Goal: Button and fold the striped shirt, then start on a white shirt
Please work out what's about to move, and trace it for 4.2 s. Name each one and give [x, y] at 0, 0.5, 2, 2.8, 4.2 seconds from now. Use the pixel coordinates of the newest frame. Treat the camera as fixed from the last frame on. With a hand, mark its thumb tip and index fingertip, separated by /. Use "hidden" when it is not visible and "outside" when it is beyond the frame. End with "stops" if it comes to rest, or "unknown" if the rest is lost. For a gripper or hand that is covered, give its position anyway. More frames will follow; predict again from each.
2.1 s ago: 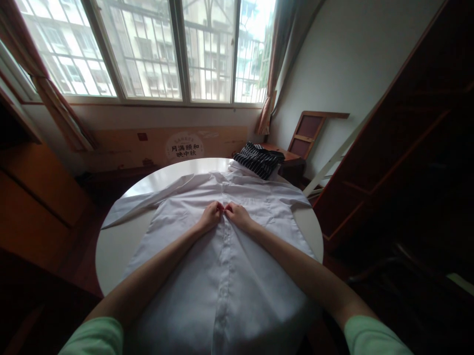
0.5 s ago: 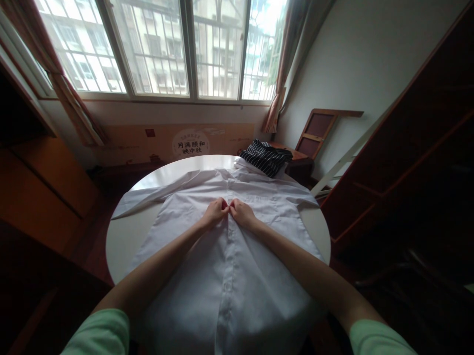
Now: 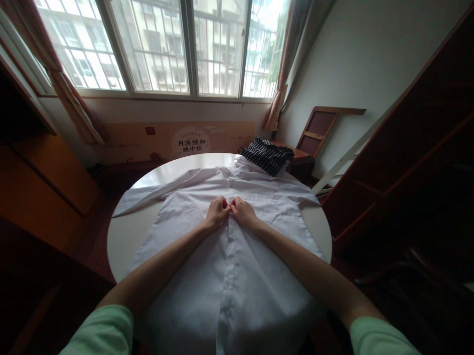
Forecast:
left hand: [228, 207]/[227, 209] [229, 205]/[227, 208] [228, 207]/[229, 204] [215, 215]/[214, 215] [226, 223]/[225, 221]
right hand: [231, 205]/[231, 205] [231, 204]/[232, 206] [232, 204]/[233, 206] [226, 210]/[230, 206] [235, 227]/[228, 219]

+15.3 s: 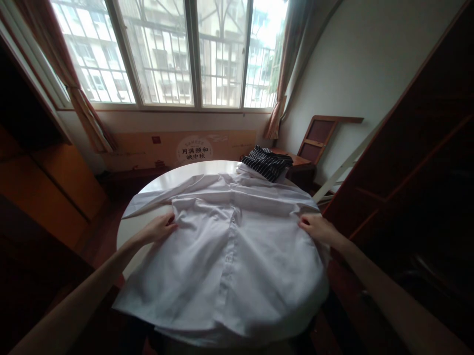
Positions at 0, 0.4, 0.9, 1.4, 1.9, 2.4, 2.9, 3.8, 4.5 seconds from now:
white button-up shirt: [233, 235] [233, 211] [232, 217] stops
left hand: [177, 222]/[172, 224] [184, 199]/[185, 196] [225, 216]/[224, 221] [234, 236]/[233, 231] [232, 229]/[231, 230] [234, 229]/[231, 229] [231, 231]/[236, 231] [235, 230]/[231, 226] [237, 231]/[230, 226]
right hand: [299, 222]/[302, 227] [277, 189]/[279, 185] [225, 231]/[225, 228] [236, 232]/[237, 226] [237, 232]/[241, 228] [235, 228]/[239, 231] [240, 234]/[242, 235] [233, 228]/[235, 230] [235, 230]/[236, 231]

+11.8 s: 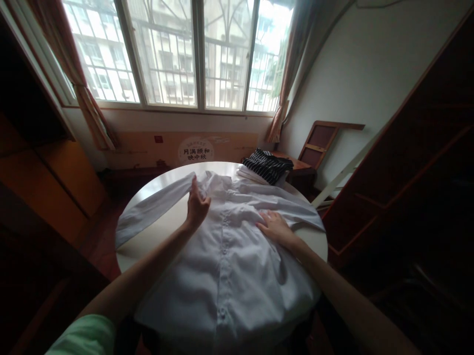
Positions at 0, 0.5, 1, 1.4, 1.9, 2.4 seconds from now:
white button-up shirt: [226, 242] [236, 260] [230, 270] [218, 284] [254, 319] [248, 306]
right hand: [258, 223]/[261, 213] [248, 209]/[245, 214] [226, 214]/[224, 214] [229, 250]/[230, 245] [257, 271]/[249, 262] [281, 253]/[285, 260]

